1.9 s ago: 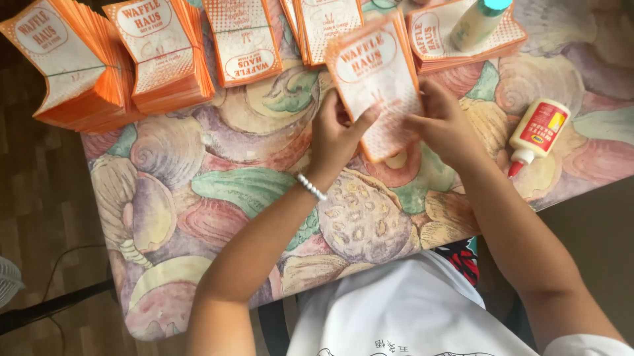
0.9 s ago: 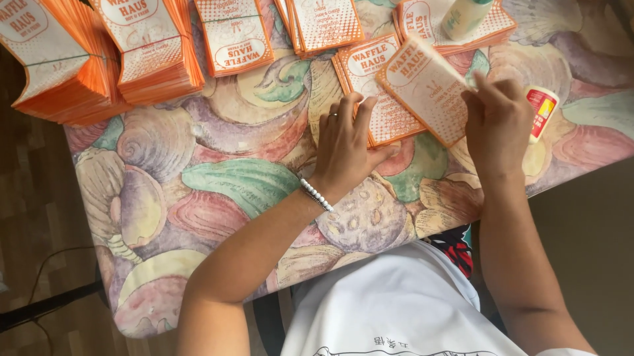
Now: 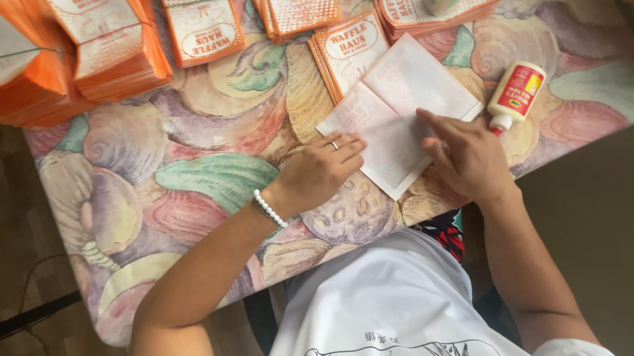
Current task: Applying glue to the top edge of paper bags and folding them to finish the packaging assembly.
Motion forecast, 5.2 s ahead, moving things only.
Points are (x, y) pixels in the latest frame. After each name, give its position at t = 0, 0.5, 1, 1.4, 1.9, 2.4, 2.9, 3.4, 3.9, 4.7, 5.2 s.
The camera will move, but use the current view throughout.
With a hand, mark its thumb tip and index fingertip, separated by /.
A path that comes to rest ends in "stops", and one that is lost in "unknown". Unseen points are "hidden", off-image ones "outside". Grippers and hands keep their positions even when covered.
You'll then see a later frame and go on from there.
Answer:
Waffle Haus paper bag: (399, 117) (412, 115) (406, 114) (401, 108) (400, 112) (400, 112) (400, 112) (401, 112) (402, 113) (403, 112) (412, 113)
white glue bottle with red tip: (516, 94) (521, 89) (554, 157) (551, 180) (434, 178) (470, 172) (453, 173) (471, 165) (474, 160) (519, 143) (596, 157)
left hand: (349, 162)/(359, 162) (376, 161)/(397, 149) (386, 178)/(401, 155) (386, 177)/(403, 155) (386, 184)/(406, 158) (386, 182)/(406, 159) (387, 182)/(406, 158) (385, 183)/(407, 158) (386, 182)/(408, 157) (380, 183)/(403, 156) (421, 150)/(457, 139)
right hand: (426, 142)/(421, 112) (503, 91)/(515, 83) (529, 154)/(604, 144) (566, 179)/(554, 177) (409, 176)/(427, 167) (450, 170)/(506, 173) (432, 166)/(450, 166) (451, 154)/(468, 166) (457, 146)/(466, 159) (505, 132)/(542, 143) (621, 148)/(601, 148)

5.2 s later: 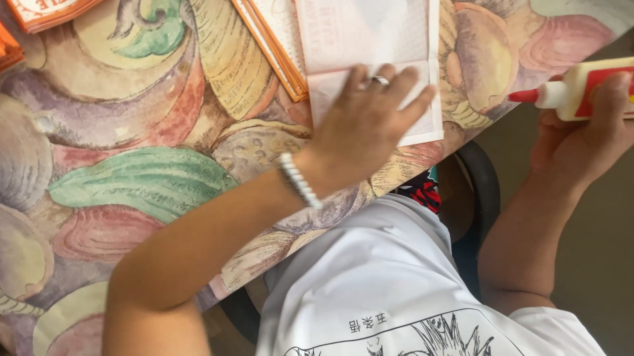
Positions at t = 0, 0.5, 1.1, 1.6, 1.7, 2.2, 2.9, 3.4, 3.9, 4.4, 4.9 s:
Waffle Haus paper bag: (371, 61) (390, 59) (388, 69) (391, 70) (391, 71) (389, 68) (385, 67) (385, 67) (380, 67) (397, 94) (412, 181)
white glue bottle with red tip: (589, 91) (538, 121) (479, 134) (491, 129) (452, 144) (486, 126) (549, 102) (554, 98) (517, 24) (542, 8) (542, 8)
left hand: (386, 109)/(428, 90) (392, 123)/(403, 102) (370, 153)/(392, 119) (369, 154)/(392, 120) (375, 159)/(391, 120) (371, 156)/(392, 119) (366, 150)/(391, 120) (364, 150)/(390, 120) (356, 139)/(368, 141) (356, 142)/(369, 145) (354, 83)/(377, 146)
right hand: (620, 77)/(592, 79) (501, 111)/(524, 104) (442, 120)/(464, 119) (461, 113)/(484, 125) (417, 131)/(445, 136) (454, 113)/(472, 121) (523, 86)/(579, 101) (526, 78)/(565, 93) (524, 1)/outside (423, 75)/(443, 9) (475, 147)/(442, 140)

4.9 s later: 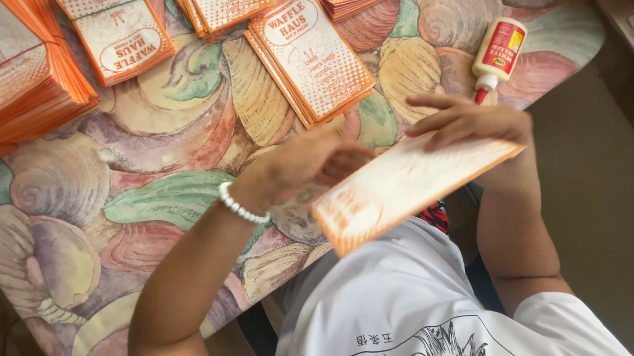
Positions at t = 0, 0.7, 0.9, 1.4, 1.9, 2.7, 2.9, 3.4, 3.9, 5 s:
Waffle Haus paper bag: (411, 188) (414, 147) (405, 146) (403, 166) (391, 163) (386, 156) (411, 154) (414, 146) (411, 144) (393, 157)
left hand: (358, 112)/(381, 164) (378, 155)/(391, 154) (385, 169)/(376, 125) (370, 146)/(372, 139) (368, 151)/(371, 140) (394, 194)/(384, 103) (374, 138)/(364, 140) (369, 139)/(359, 111) (361, 130)/(360, 122) (354, 213)/(350, 161)
right hand: (457, 153)/(433, 152) (446, 141)/(491, 46) (430, 131)/(491, 56) (420, 133)/(443, 102) (418, 148)/(427, 138) (415, 175)/(415, 102) (433, 173)/(451, 81) (453, 141)/(500, 69) (464, 112)/(519, 58) (353, 156)/(347, 148)

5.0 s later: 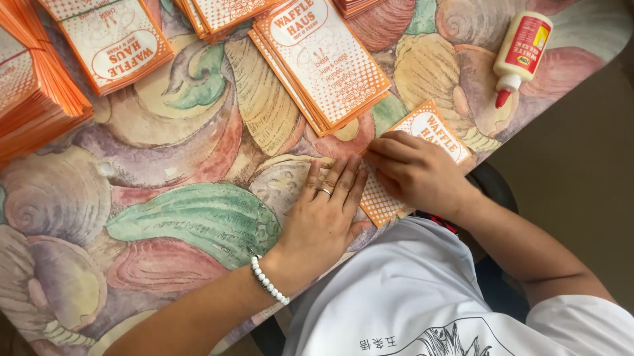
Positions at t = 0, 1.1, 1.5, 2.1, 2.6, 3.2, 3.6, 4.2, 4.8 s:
Waffle Haus paper bag: (411, 163) (411, 160) (505, 94) outside outside outside outside outside hidden
Waffle Haus paper bag: hidden hidden hidden (327, 55) (372, 53) (336, 121) (363, 126) (394, 114) (376, 128)
white glue bottle with red tip: (522, 51) (522, 51) (522, 51) (522, 51) (522, 51) (522, 51) (522, 51) (521, 45) (633, 159)
left hand: (371, 223)/(367, 169) (367, 229)/(367, 180) (389, 252)/(396, 213) (347, 177)/(336, 129) (346, 177)/(335, 127) (330, 162)/(338, 152) (335, 160)/(332, 166) (354, 190)/(354, 167) (368, 194)/(392, 161)
right hand: (372, 166)/(365, 156) (463, 149)/(475, 125) (529, 107)/(544, 117) (381, 73)/(398, 35) (424, 60)/(445, 40) (382, 163)/(366, 157) (443, 102)/(454, 95) (504, 48)/(551, 27) (633, 132)/(594, 141)

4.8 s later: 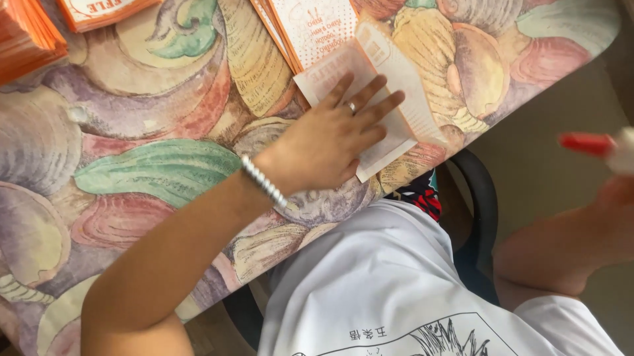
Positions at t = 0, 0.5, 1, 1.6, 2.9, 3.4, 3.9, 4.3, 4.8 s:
Waffle Haus paper bag: (371, 97) (390, 92) (393, 91) (392, 93) (389, 91) (390, 91) (389, 89) (392, 94) (386, 84)
white glue bottle with red tip: (616, 150) (527, 163) (424, 175) (431, 176) (460, 154) (468, 140) (458, 148) (546, 113) (566, 105)
left hand: (358, 165)/(385, 132) (369, 163)/(408, 131) (364, 175)/(391, 142) (363, 174)/(390, 142) (371, 174)/(406, 125) (373, 175)/(407, 125) (371, 175)/(409, 124) (386, 173)/(412, 112) (413, 141)/(416, 85)
right hand: (618, 123)/(581, 132) (504, 164)/(545, 146) (392, 176)/(411, 159) (405, 169)/(423, 154) (437, 143)/(453, 138) (443, 135)/(459, 127) (443, 137)/(460, 128) (543, 102)/(529, 101) (571, 102)/(548, 98)

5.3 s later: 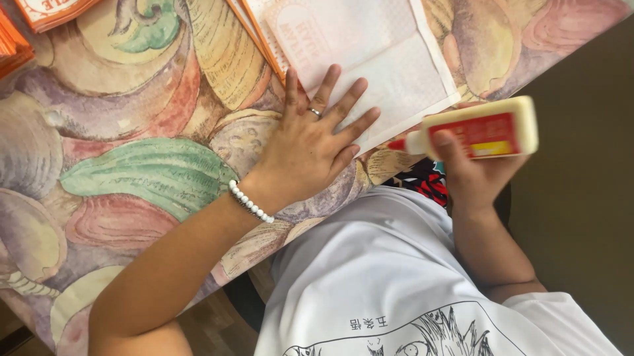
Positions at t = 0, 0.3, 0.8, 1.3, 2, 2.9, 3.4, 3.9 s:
Waffle Haus paper bag: (367, 64) (360, 63) (356, 66) (356, 64) (356, 66) (356, 60) (354, 60) (347, 64)
white glue bottle with red tip: (474, 133) (431, 143) (413, 150) (410, 150) (486, 115) (509, 110) (555, 89) (566, 31)
left hand: (361, 151)/(382, 107) (358, 150)/(379, 107) (355, 150)/(374, 106) (356, 150)/(374, 108) (355, 152)/(375, 108) (352, 150)/(374, 105) (352, 149)/(373, 106) (347, 152)/(366, 113)
right hand: (446, 128)/(477, 109) (397, 138)/(424, 124) (383, 147)/(411, 131) (382, 144)/(409, 129) (452, 103)/(477, 98) (480, 96)/(511, 91) (524, 78)/(562, 83) (548, 25)/(552, 21)

